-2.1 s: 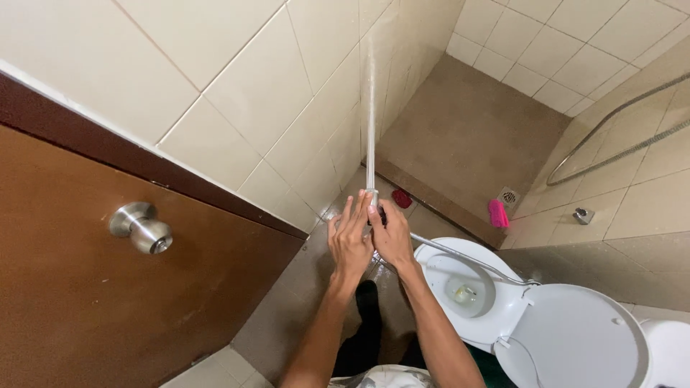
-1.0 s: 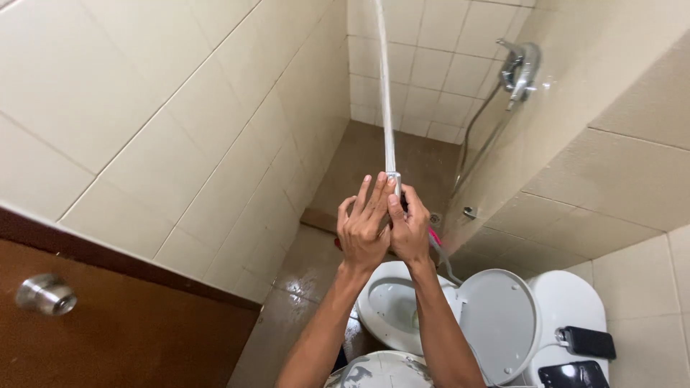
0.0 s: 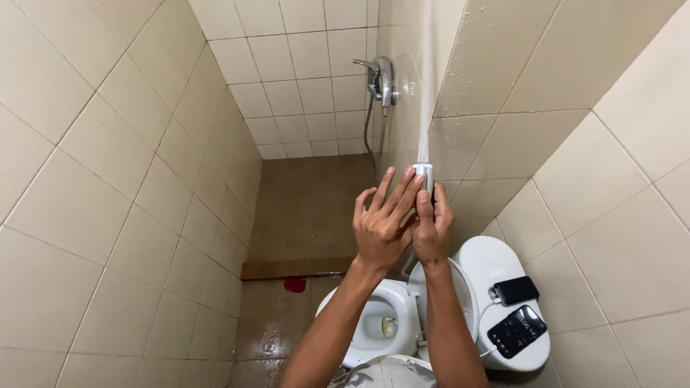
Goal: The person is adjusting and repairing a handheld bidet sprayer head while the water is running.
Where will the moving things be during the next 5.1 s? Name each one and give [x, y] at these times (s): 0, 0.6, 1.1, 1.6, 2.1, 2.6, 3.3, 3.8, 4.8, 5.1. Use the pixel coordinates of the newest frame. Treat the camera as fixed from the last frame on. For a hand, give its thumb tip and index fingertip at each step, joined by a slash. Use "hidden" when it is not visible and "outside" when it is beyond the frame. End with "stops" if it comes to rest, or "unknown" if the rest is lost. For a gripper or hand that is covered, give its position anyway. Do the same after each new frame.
chrome handheld bidet sprayer with hose: [426, 179] [391, 225] [344, 320] [334, 384] outside outside outside [354, 311] [369, 179] [358, 166]
left hand: [419, 208]/[420, 179] [382, 252]/[382, 224] [331, 351]/[331, 320] outside outside outside outside [338, 336]/[344, 313] [360, 199]/[365, 173] [351, 185]/[352, 158]
right hand: [424, 192]/[414, 188] [381, 239]/[380, 230] [335, 334]/[337, 313] outside/[326, 371] outside outside outside/[323, 381] [350, 320]/[347, 312] [361, 193]/[360, 188] [350, 181]/[351, 175]

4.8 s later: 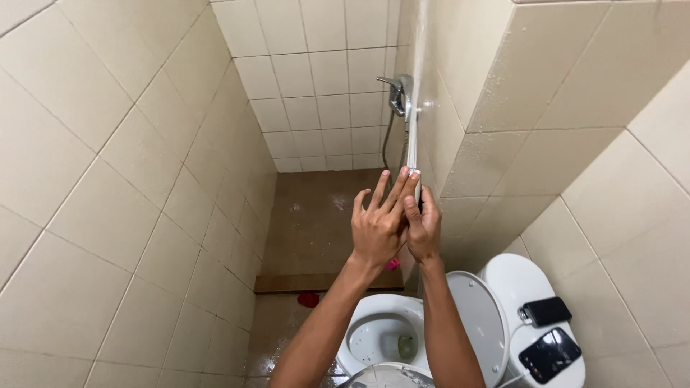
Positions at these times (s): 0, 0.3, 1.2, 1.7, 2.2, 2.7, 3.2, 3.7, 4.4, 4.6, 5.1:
chrome handheld bidet sprayer with hose: [417, 183] [405, 169] [326, 197] [273, 234] [285, 231] [352, 200] [423, 195] [449, 214] [420, 253] [413, 267] [416, 324]
left hand: [408, 204]/[416, 176] [398, 189]/[402, 160] [324, 218]/[319, 190] [274, 254]/[265, 229] [281, 253]/[274, 225] [346, 220]/[347, 195] [415, 216]/[422, 188] [434, 244]/[448, 209] [407, 280]/[410, 248] [398, 295]/[404, 261] [399, 353]/[408, 323]
right hand: [409, 197]/[404, 193] [397, 185]/[393, 180] [322, 215]/[319, 205] [270, 253]/[269, 242] [279, 250]/[281, 233] [342, 218]/[343, 206] [421, 205]/[411, 209] [448, 224]/[434, 231] [409, 265]/[407, 254] [403, 276]/[399, 274] [407, 334]/[400, 322]

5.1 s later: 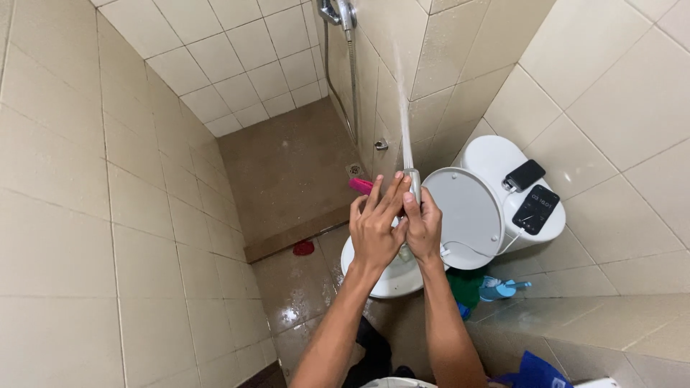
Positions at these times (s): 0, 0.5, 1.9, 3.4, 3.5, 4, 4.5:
chrome handheld bidet sprayer with hose: [414, 183] [446, 283] [477, 366] [393, 109] [386, 101] [368, 83] [356, 96]
left hand: [407, 216]/[407, 182] [438, 315]/[441, 287] outside/[486, 382] [394, 136]/[385, 95] [387, 130]/[379, 89] [375, 111]/[361, 74] [359, 122]/[347, 86]
right hand: [409, 194]/[400, 192] [442, 291]/[428, 291] [468, 377]/[452, 359] [389, 121]/[382, 128] [383, 113]/[378, 125] [368, 95]/[361, 108] [351, 107]/[332, 105]

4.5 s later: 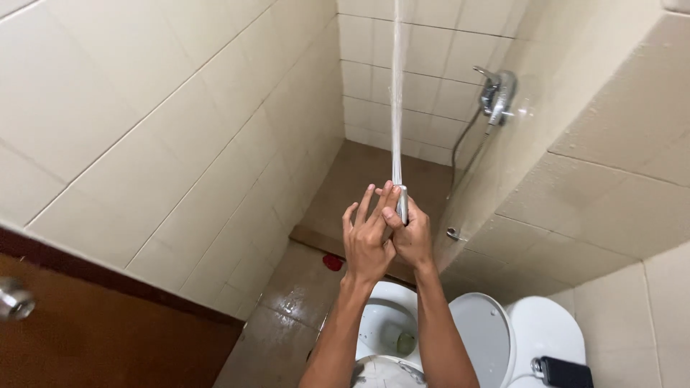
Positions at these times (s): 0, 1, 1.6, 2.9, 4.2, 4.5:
chrome handheld bidet sprayer with hose: [402, 202] [303, 242] [287, 253] [226, 236] [279, 245] [313, 230]
left hand: [389, 222]/[397, 190] [300, 268]/[290, 235] [282, 274]/[272, 246] [224, 249]/[212, 228] [283, 262]/[269, 239] [317, 248]/[304, 224]
right hand: [387, 207]/[385, 191] [286, 257]/[287, 238] [268, 264]/[277, 259] [209, 241]/[225, 238] [263, 248]/[279, 256] [295, 234]/[307, 237]

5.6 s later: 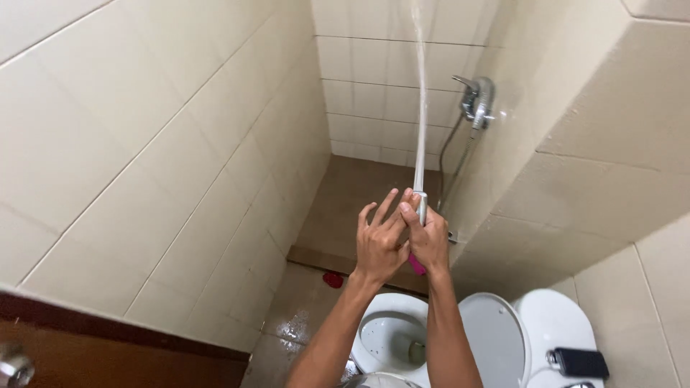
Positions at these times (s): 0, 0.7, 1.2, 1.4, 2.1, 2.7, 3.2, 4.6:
chrome handheld bidet sprayer with hose: [422, 206] [451, 233] [425, 283] [411, 304] outside outside outside outside
left hand: [413, 232]/[418, 198] [431, 256]/[436, 243] [399, 303]/[422, 278] [389, 326]/[408, 300] outside outside outside outside
right hand: [407, 204]/[407, 219] [436, 222]/[428, 243] [416, 270]/[408, 282] [403, 290]/[393, 297] outside outside outside outside

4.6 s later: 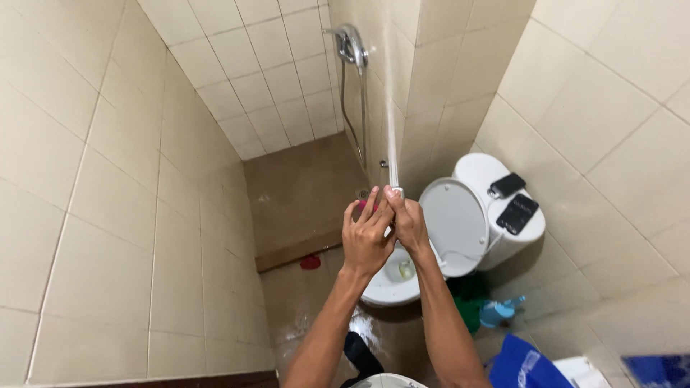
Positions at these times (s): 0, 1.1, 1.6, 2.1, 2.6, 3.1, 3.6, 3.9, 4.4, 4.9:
chrome handheld bidet sprayer with hose: [398, 196] [356, 90] [343, 89] [329, 104] [323, 110] [340, 84] [370, 70] [380, 81] [398, 92] [420, 130]
left hand: [396, 225]/[394, 203] [356, 113]/[354, 93] [348, 108]/[340, 80] [337, 127]/[326, 99] [331, 128]/[318, 103] [342, 105]/[335, 76] [367, 90]/[366, 61] [377, 101]/[379, 80] [395, 113]/[400, 86] [413, 158]/[423, 125]
right hand: [393, 191]/[388, 217] [351, 88]/[351, 107] [336, 97]/[344, 109] [323, 112]/[332, 125] [316, 118]/[325, 129] [330, 92]/[336, 105] [361, 78]/[367, 90] [372, 88]/[374, 102] [391, 99]/[386, 113] [413, 135]/[404, 148]

